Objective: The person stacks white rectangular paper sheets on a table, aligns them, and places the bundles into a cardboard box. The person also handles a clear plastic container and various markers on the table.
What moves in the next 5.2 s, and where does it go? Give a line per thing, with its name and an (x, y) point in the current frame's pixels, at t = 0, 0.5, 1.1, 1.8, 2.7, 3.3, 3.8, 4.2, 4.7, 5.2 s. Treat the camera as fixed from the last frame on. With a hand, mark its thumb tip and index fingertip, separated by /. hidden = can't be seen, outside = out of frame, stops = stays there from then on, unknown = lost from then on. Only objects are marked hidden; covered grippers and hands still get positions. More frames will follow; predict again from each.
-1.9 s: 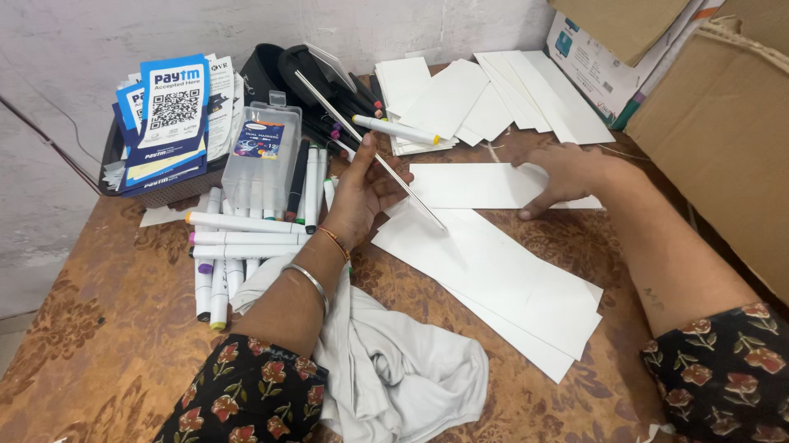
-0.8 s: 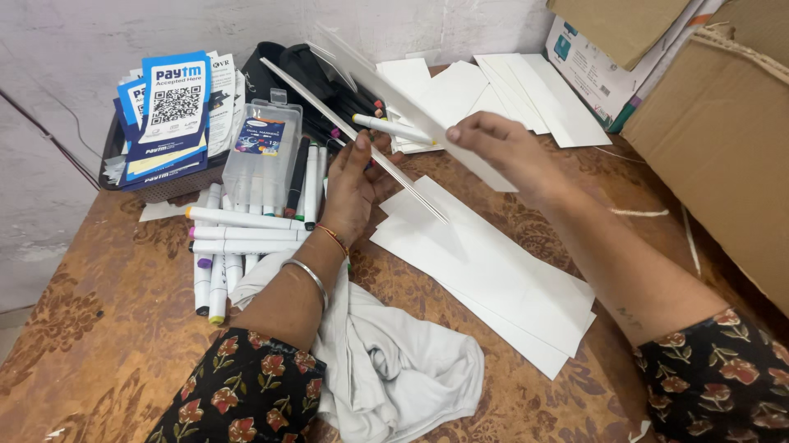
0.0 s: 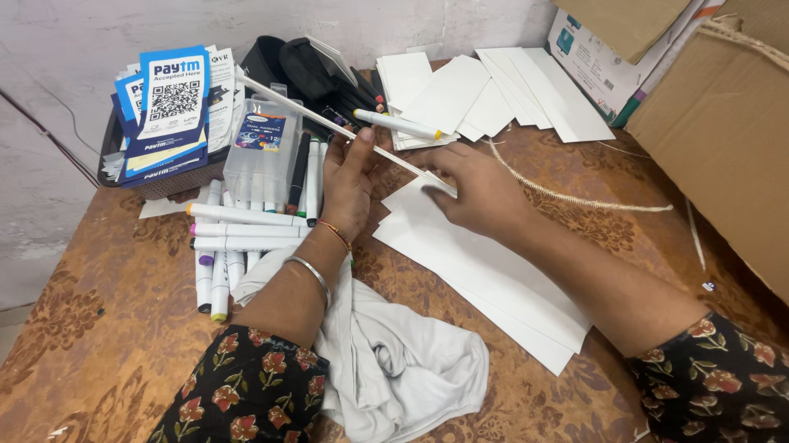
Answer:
stack of white paper sheets: (348, 133) (438, 149) (438, 157) (431, 155) (515, 171) hidden hidden outside outside outside
left hand: (366, 132)/(361, 126) (340, 127)/(324, 125) (365, 148)/(352, 144) (347, 145)/(341, 150) (438, 223)/(451, 131) outside outside outside outside outside
right hand: (427, 196)/(416, 164) (512, 150)/(508, 131) (505, 150)/(517, 116) (494, 161)/(497, 106) (505, 208)/(525, 121) outside outside outside outside outside

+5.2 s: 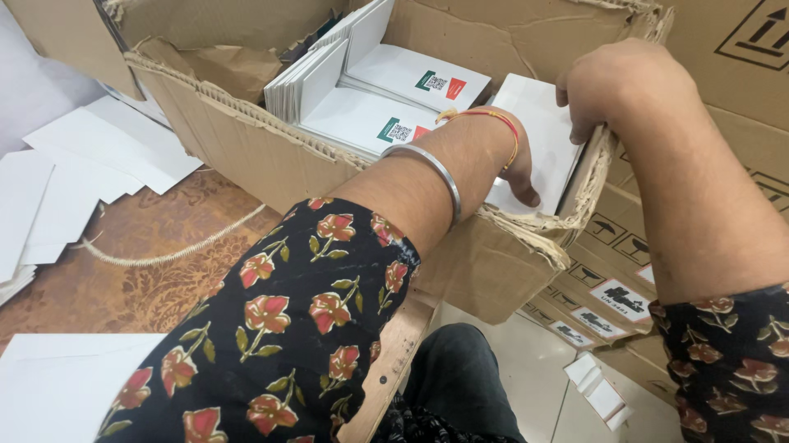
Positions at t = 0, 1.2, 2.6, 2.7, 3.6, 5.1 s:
stack of white paper sheets: (536, 141) (520, 158) (476, 209) (476, 209) hidden hidden
left hand: (539, 213)/(509, 178) (466, 130)/(447, 105) (224, 178)/(206, 130) (141, 231)/(118, 176) (27, 387)/outside outside
right hand: (589, 145)/(570, 102) (483, 135)/(470, 71) (405, 135)/(400, 89) (310, 145)/(314, 92) outside/(21, 298) outside

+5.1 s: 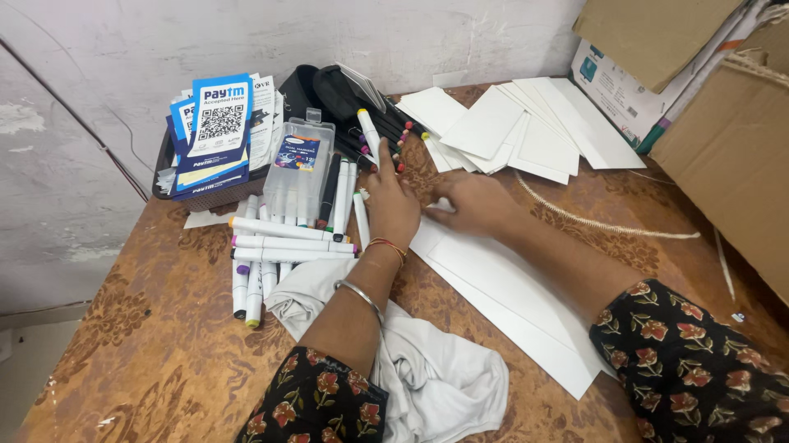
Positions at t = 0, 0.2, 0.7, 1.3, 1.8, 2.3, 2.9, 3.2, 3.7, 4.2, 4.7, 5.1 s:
white marker with yellow cap: (371, 137) (375, 148) (358, 165) (379, 180) stops
stack of white paper sheets: (441, 116) (443, 114) (453, 119) (455, 127) (421, 140) (398, 149) (375, 152) (376, 149) (375, 149) (374, 152) (412, 162) (462, 212)
white paper sheet: (518, 283) (518, 283) (518, 283) (518, 283) (518, 283) (518, 283) (513, 234) (502, 221) (502, 238) (500, 231) (492, 188) (487, 221)
left hand: (405, 183)/(382, 143) (398, 195)/(385, 161) (411, 196)/(386, 163) (428, 185)/(406, 162) (409, 156)/(427, 167) (399, 150)/(422, 152) (351, 147)/(400, 148) (355, 146)/(405, 144) (357, 149)/(401, 145) (363, 152)/(398, 144) (399, 153)/(429, 161) (438, 162)/(480, 193)
right hand: (431, 214)/(432, 201) (477, 179)/(473, 168) (500, 153)/(504, 150) (470, 150)/(516, 135) (465, 206)/(474, 201) (433, 262)/(446, 190) (474, 214)/(496, 178) (449, 277)/(460, 207) (489, 274)/(485, 208) (480, 250)/(487, 189) (511, 145)/(523, 144) (470, 177)/(489, 170)

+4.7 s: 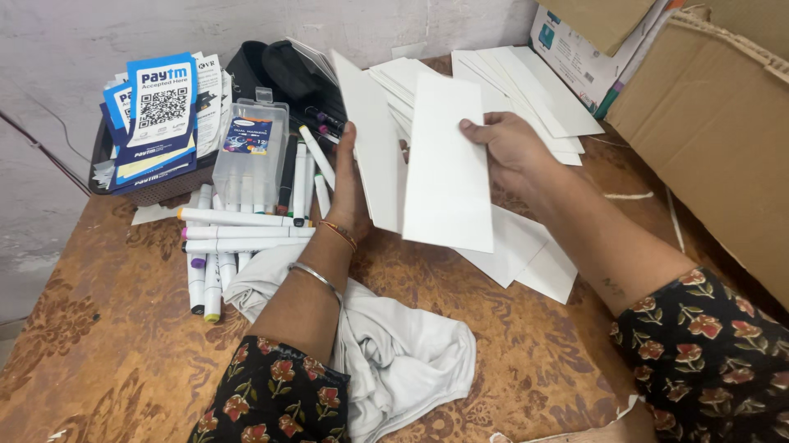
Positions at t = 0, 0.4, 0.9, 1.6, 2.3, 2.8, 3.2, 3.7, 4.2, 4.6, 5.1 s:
stack of white paper sheets: (370, 141) (424, 189) (372, 136) (348, 129) (346, 127) (372, 140) (372, 144) (365, 136) (342, 134) (360, 137) (361, 151)
white paper sheet: (449, 162) (446, 195) hidden hidden hidden hidden hidden hidden hidden hidden hidden
white paper sheet: (505, 246) (505, 246) (505, 246) (463, 220) (466, 216) (435, 157) (382, 157) hidden hidden hidden hidden
white paper sheet: (542, 268) (542, 268) (542, 268) (542, 268) (542, 268) (542, 268) (542, 268) (542, 268) (480, 239) (491, 213) (405, 113)
left hand: (350, 130)/(386, 139) (391, 137)/(439, 169) (367, 128)/(401, 140) (357, 133)/(368, 134) (347, 127)/(373, 132) (370, 133)/(389, 147) (368, 135)/(398, 152) (367, 137)/(398, 159) (347, 131)/(362, 140) (354, 131)/(370, 142) (334, 129)/(375, 152)
right hand: (464, 117)/(477, 116) (426, 152)/(445, 145) (437, 245)/(392, 147) (442, 230)/(453, 171) (435, 237)/(460, 163) (449, 142)/(452, 108) (396, 241)/(388, 144) (416, 239)/(383, 149) (443, 254)/(457, 196) (453, 181)/(467, 147) (435, 141)/(446, 126)

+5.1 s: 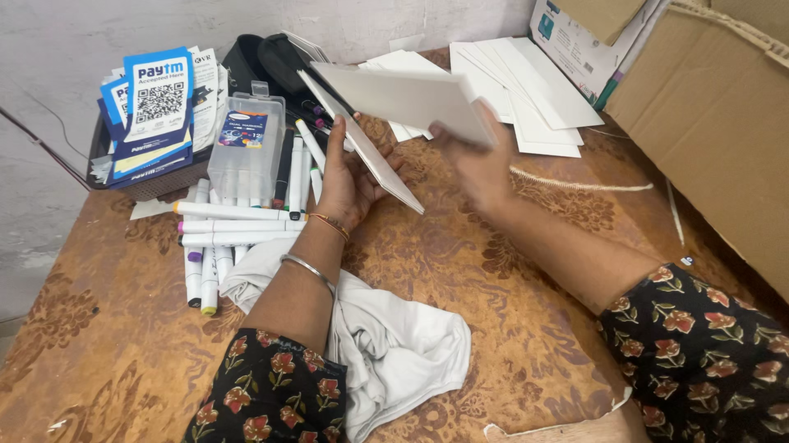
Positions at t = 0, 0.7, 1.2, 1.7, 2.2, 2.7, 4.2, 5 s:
stack of white paper sheets: (361, 143) (350, 146) (366, 140) (363, 133) (367, 151) (367, 152) (359, 139) (377, 157)
white paper sheet: (404, 102) (353, 145) hidden hidden hidden hidden hidden hidden
white paper sheet: hidden hidden hidden hidden hidden hidden (416, 92) (415, 125)
left hand: (333, 120)/(375, 143) (340, 125)/(367, 144) (361, 127)/(384, 157) (359, 125)/(383, 158) (357, 127)/(383, 157) (357, 127)/(384, 153) (359, 129)/(370, 140) (371, 130)/(376, 150)
right hand: (435, 132)/(446, 116) (405, 235)/(382, 173) (415, 168)/(422, 169) (419, 151)/(456, 105) (436, 153)/(446, 136) (406, 161)/(439, 140) (455, 142)/(458, 118) (445, 142)/(454, 124)

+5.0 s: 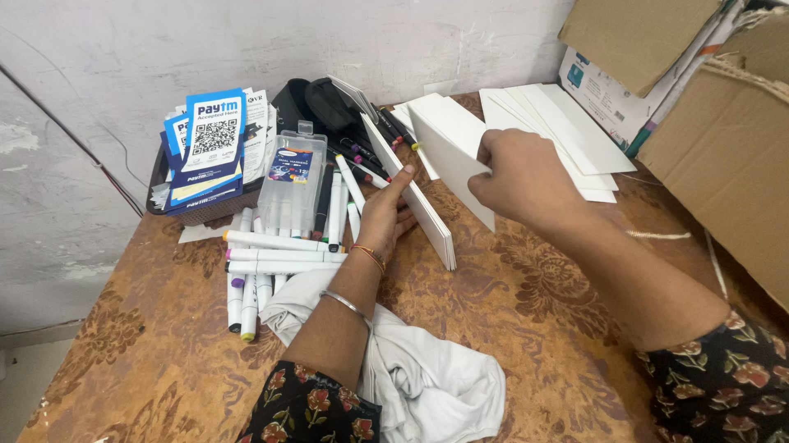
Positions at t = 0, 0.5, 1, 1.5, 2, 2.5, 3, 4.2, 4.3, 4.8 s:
stack of white paper sheets: (411, 193) (420, 200) stops
white paper sheet: (451, 166) (440, 216) hidden hidden hidden hidden hidden hidden hidden hidden
white paper sheet: hidden hidden hidden (450, 129) (449, 132) (439, 194) hidden hidden hidden hidden
left hand: (407, 168)/(409, 186) (423, 173)/(413, 194) (422, 173)/(400, 147) (426, 180)/(413, 151) (425, 176)/(413, 151) (423, 177)/(414, 148) (423, 174)/(419, 152) (423, 173)/(414, 145) (422, 174)/(414, 147) (419, 174)/(419, 159)
right hand: (481, 183)/(489, 166) (459, 257)/(449, 215) (459, 259)/(442, 232) (482, 183)/(475, 155) (486, 180)/(477, 158) (476, 212)/(447, 162) (462, 241)/(432, 206) (453, 218)/(446, 194) (449, 225)/(441, 201) (451, 227)/(453, 200)

